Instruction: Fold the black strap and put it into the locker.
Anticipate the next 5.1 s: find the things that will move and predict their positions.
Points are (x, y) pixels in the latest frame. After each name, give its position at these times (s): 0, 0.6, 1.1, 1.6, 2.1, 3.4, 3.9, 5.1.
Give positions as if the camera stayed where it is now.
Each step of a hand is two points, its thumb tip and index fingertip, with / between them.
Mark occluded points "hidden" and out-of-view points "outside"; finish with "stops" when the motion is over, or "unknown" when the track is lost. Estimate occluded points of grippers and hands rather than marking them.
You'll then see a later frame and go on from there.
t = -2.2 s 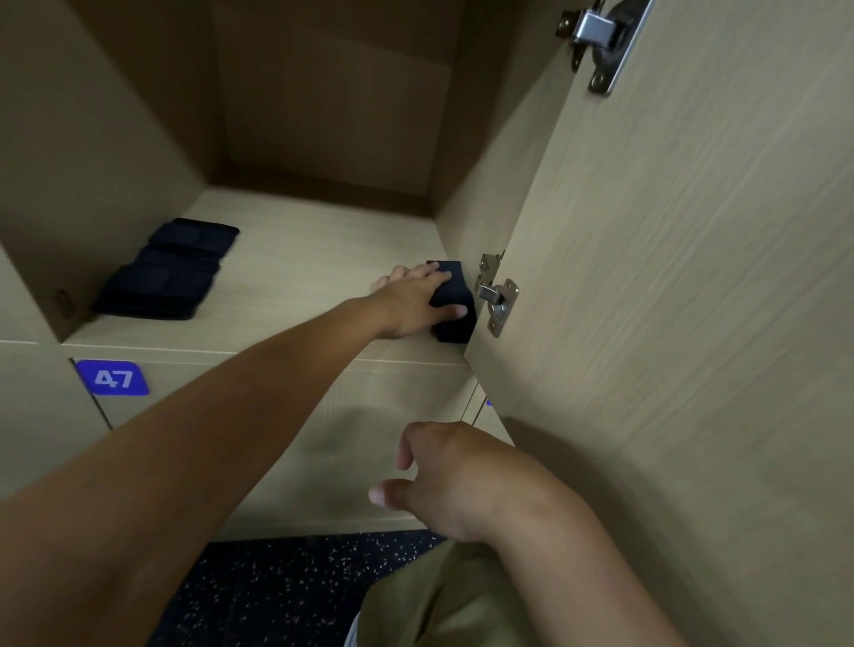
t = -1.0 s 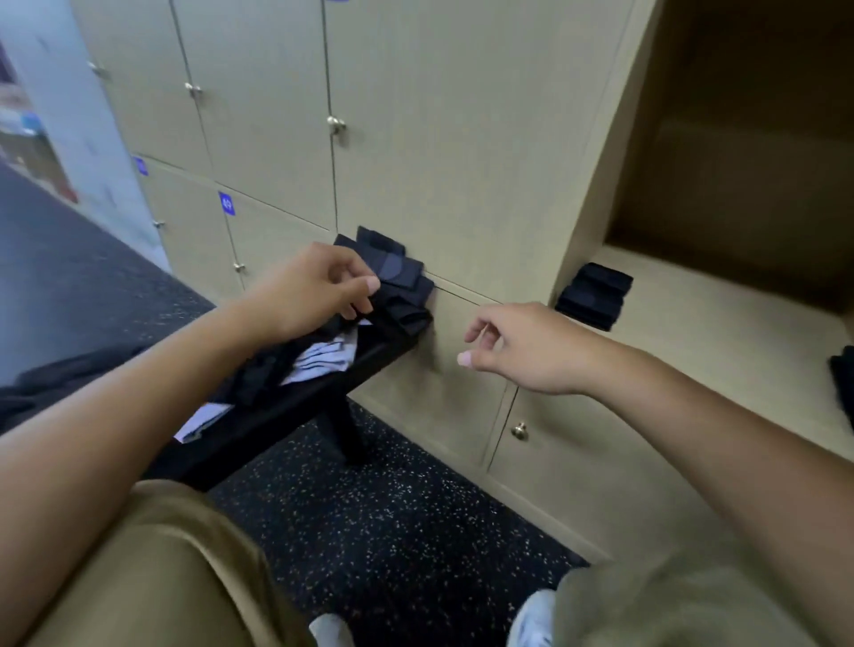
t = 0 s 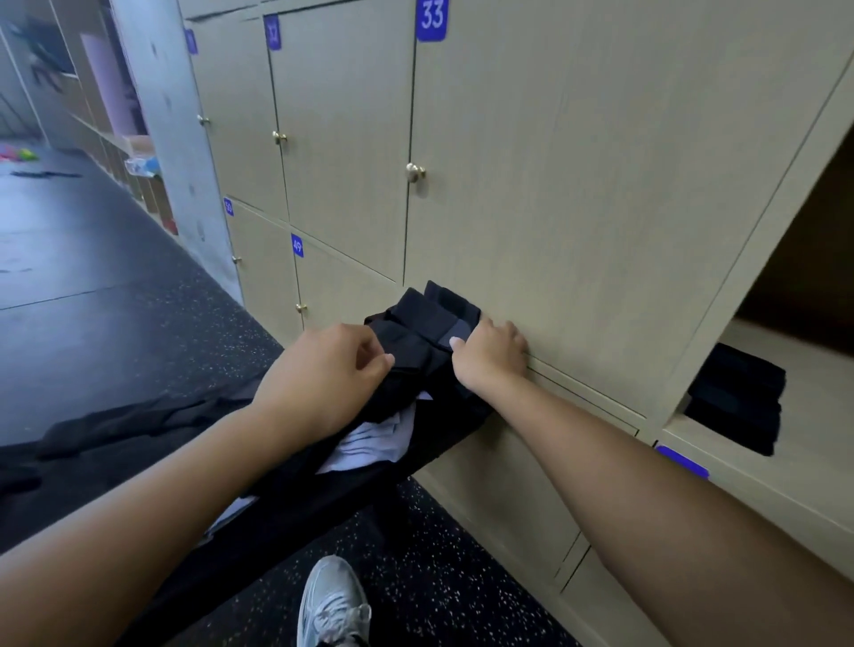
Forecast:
black strap: hidden hidden hidden (398, 330) (398, 330) (388, 318) (361, 318) (423, 351)
black strap with grey patch: (434, 319) (429, 321) (428, 319) (428, 289) (443, 239) (506, 305) (490, 297) (490, 385)
black strap: hidden hidden hidden (440, 273) (477, 287) (529, 333) (516, 328) (486, 429)
left hand: (390, 352)/(383, 366) (372, 354)/(364, 379) (355, 353)/(348, 378) (353, 341)/(351, 363) (387, 326)/(372, 312) (361, 312)/(361, 337) (338, 318)/(341, 339) (421, 315)/(448, 321)
right hand: (456, 335)/(483, 327) (448, 347)/(469, 333) (454, 342)/(466, 325) (467, 309)/(470, 300) (484, 276)/(483, 265) (564, 294)/(555, 310) (555, 288)/(541, 300) (499, 310)/(477, 321)

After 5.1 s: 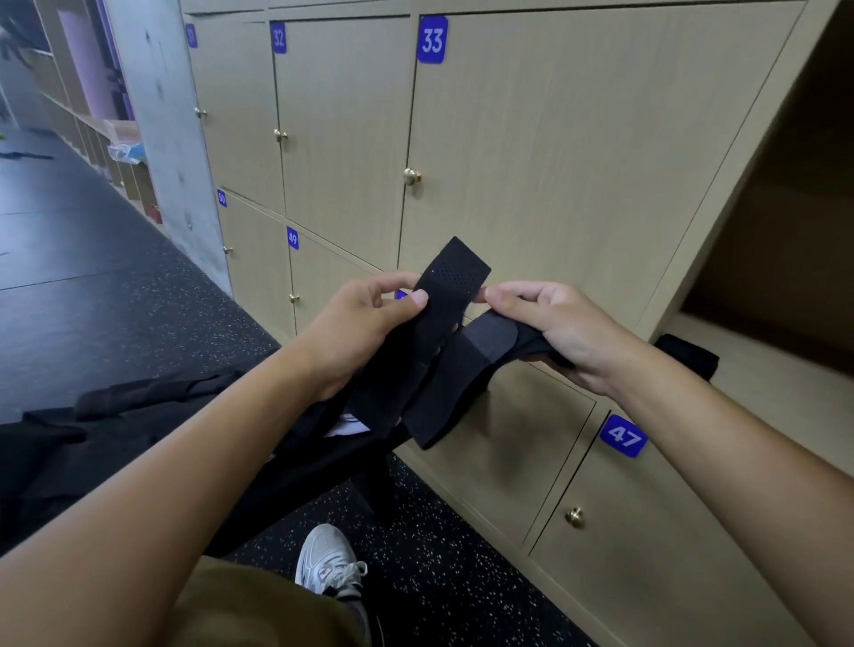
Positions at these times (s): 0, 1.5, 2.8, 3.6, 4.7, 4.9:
black strap: (424, 327) (418, 350) (588, 418) (753, 434) outside outside
black strap with grey patch: (478, 352) (477, 387) (628, 504) (760, 558) outside outside
black strap: (474, 387) (479, 425) (632, 553) (761, 604) outside outside
left hand: (424, 298)/(445, 303) (412, 308)/(444, 307) (594, 364)/(605, 335) (774, 408)/(773, 419) outside outside
right hand: (487, 293)/(468, 304) (475, 325)/(460, 313) (607, 421)/(599, 422) (768, 489)/(763, 486) outside outside

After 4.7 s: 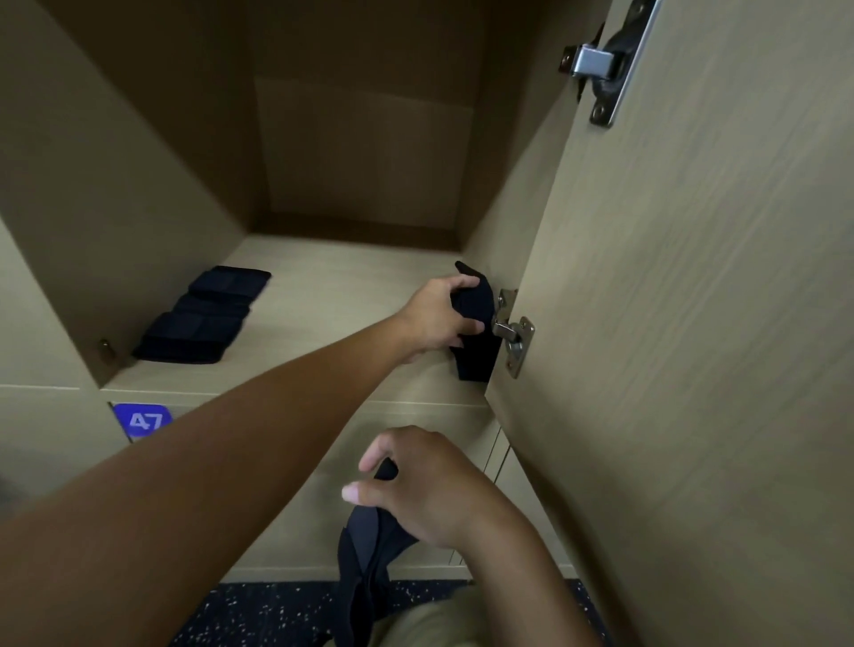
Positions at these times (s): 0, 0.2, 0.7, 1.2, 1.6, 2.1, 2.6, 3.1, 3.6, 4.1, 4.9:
black strap: (475, 313) (474, 319) (471, 326) (461, 344) (461, 344) (461, 344) (461, 344) (461, 344) hidden hidden hidden
black strap with grey patch: (366, 540) (374, 547) (370, 544) (345, 490) (319, 474) (272, 479) (352, 359) (466, 302) (471, 321) (473, 327) (470, 328)
black strap: (384, 554) (392, 556) (390, 557) (380, 497) (350, 486) (370, 483) (390, 532) (379, 550) (378, 551) (383, 552) (402, 477)
left hand: (479, 331)/(477, 282) (479, 344)/(476, 294) (486, 351)/(462, 304) (346, 377)/(353, 373) (289, 500)/(312, 461) (276, 466)/(274, 467) (353, 345)/(340, 317) (461, 312)/(456, 268) (477, 342)/(464, 299) (472, 337)/(464, 303) (413, 379)/(418, 371)
right hand: (346, 481)/(361, 463) (351, 482)/(365, 464) (351, 483)/(364, 468) (360, 428)/(350, 439) (357, 404)/(334, 409) (360, 398)/(360, 433) (394, 450)/(400, 473) (382, 463)/(391, 475) (386, 461)/(394, 475) (391, 462)/(406, 477) (413, 436)/(405, 442)

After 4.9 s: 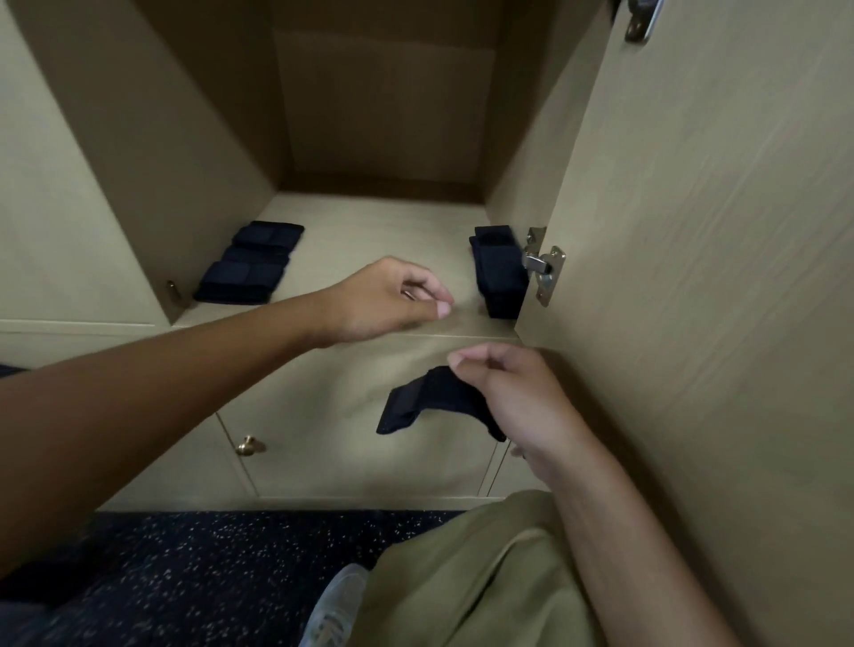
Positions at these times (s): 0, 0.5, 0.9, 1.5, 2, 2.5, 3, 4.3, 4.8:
black strap: (443, 392) (410, 386) (407, 379) (456, 256) (499, 259) (498, 260) (499, 257) (488, 263) (488, 263)
left hand: (449, 308)/(453, 304) (388, 361)/(391, 372) (430, 350)/(418, 331) (452, 234)/(455, 217) (499, 267)/(497, 238) (492, 217)/(493, 232) (500, 225)/(496, 230) (352, 350)/(360, 359) outside
right hand: (452, 357)/(444, 363) (439, 345)/(436, 342) (439, 352)/(463, 309) (410, 395)/(422, 398) (422, 401)/(435, 401) (425, 404)/(439, 405) (426, 401)/(439, 405) (381, 416)/(401, 420) outside/(0, 471)

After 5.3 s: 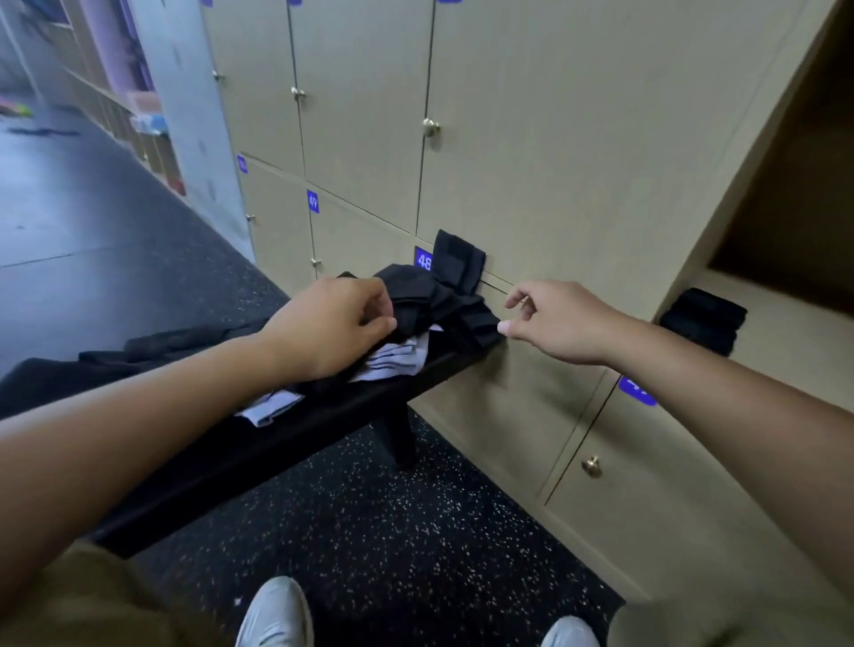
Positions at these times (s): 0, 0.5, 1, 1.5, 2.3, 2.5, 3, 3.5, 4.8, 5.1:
bunch of black straps: (411, 287) (411, 287) (398, 290) (400, 272) (499, 263) (496, 273) (467, 282) (507, 320) (535, 331) (548, 318)
left hand: (392, 318)/(388, 319) (407, 293)/(400, 290) (349, 295)/(339, 284) (358, 288)/(350, 287) (530, 219)/(529, 249) (511, 222)/(520, 245) (479, 213)/(486, 251) (568, 310)/(557, 290) (581, 312)/(569, 286) (588, 322)/(585, 293)
right hand: (496, 325)/(505, 309) (439, 272)/(456, 284) (391, 290)/(437, 287) (402, 262)/(421, 269) (524, 279)/(513, 245) (500, 294)/(504, 249) (511, 312)/(505, 275) (550, 264)/(560, 246) (586, 258)/(600, 247) (577, 238)/(589, 237)

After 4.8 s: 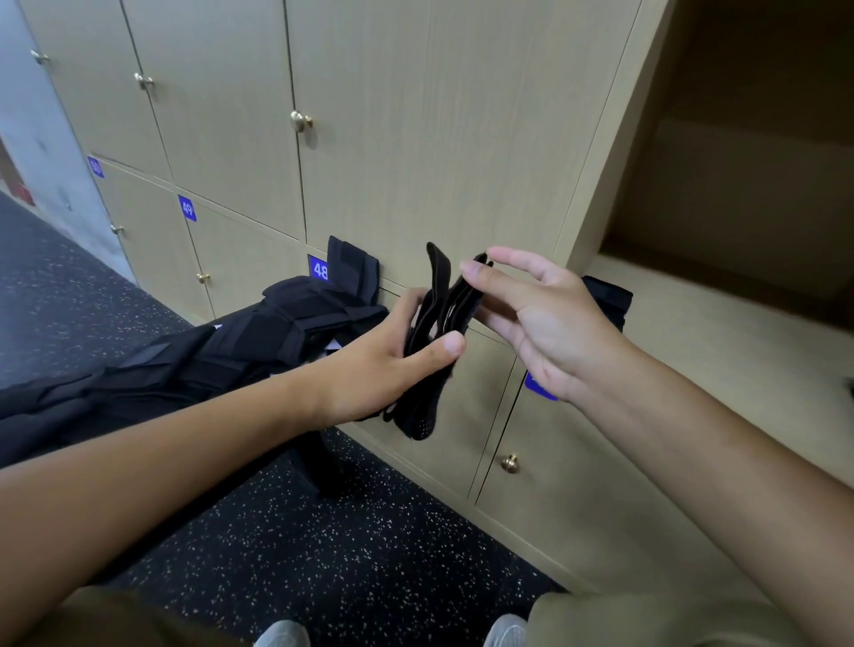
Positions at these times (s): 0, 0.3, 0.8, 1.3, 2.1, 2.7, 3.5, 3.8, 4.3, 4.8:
bunch of black straps: (434, 344) (448, 328) (477, 356) (518, 353) (677, 398) (850, 382) outside outside outside outside
left hand: (463, 331)/(455, 298) (474, 340)/(472, 305) (487, 309)/(503, 344) (519, 323)/(546, 353) (657, 396)/(654, 362) (824, 382)/outside outside outside outside outside
right hand: (465, 269)/(484, 252) (448, 250)/(471, 242) (497, 278)/(503, 279) (554, 267)/(548, 273) (668, 357)/(683, 325) outside (849, 565)/(839, 577) (845, 567)/(836, 578) (853, 571)/(841, 583) outside/(845, 582)

